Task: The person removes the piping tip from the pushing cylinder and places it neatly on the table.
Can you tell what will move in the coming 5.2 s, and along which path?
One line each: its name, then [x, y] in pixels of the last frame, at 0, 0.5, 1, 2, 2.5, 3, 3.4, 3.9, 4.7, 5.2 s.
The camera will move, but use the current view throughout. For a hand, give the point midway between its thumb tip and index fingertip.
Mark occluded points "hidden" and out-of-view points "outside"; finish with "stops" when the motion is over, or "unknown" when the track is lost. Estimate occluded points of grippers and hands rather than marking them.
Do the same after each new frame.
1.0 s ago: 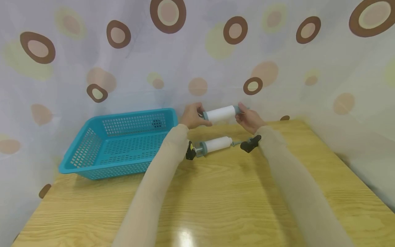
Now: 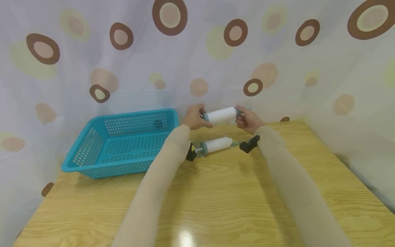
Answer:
white pushing cylinder: [220, 115] [221, 116] [222, 117] [217, 130] stops
gray-blue coupler ring: [238, 112] [239, 111] [241, 113] [242, 114] [237, 115] [236, 116] [231, 117] [229, 117] [231, 117] [231, 119]
slender gray-blue piping tip: hidden [250, 108] [252, 110] [247, 117] [241, 119] [239, 120] [234, 121] [226, 117] [227, 117] [227, 120]
left hand: [213, 121] [214, 123] [216, 123] [211, 130] [207, 137] unknown
right hand: [239, 108] [241, 108] [244, 109] [245, 112] [241, 113] [239, 114] [235, 115] [233, 116] [236, 117] [238, 119]

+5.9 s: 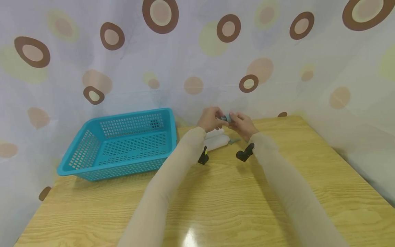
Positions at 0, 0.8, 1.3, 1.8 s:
gray-blue coupler ring: [228, 118] [235, 117] [247, 123] [242, 127]
slender gray-blue piping tip: [224, 119] [227, 120] [233, 123] [236, 129]
right hand: [233, 117] [239, 114] [248, 120] [247, 127]

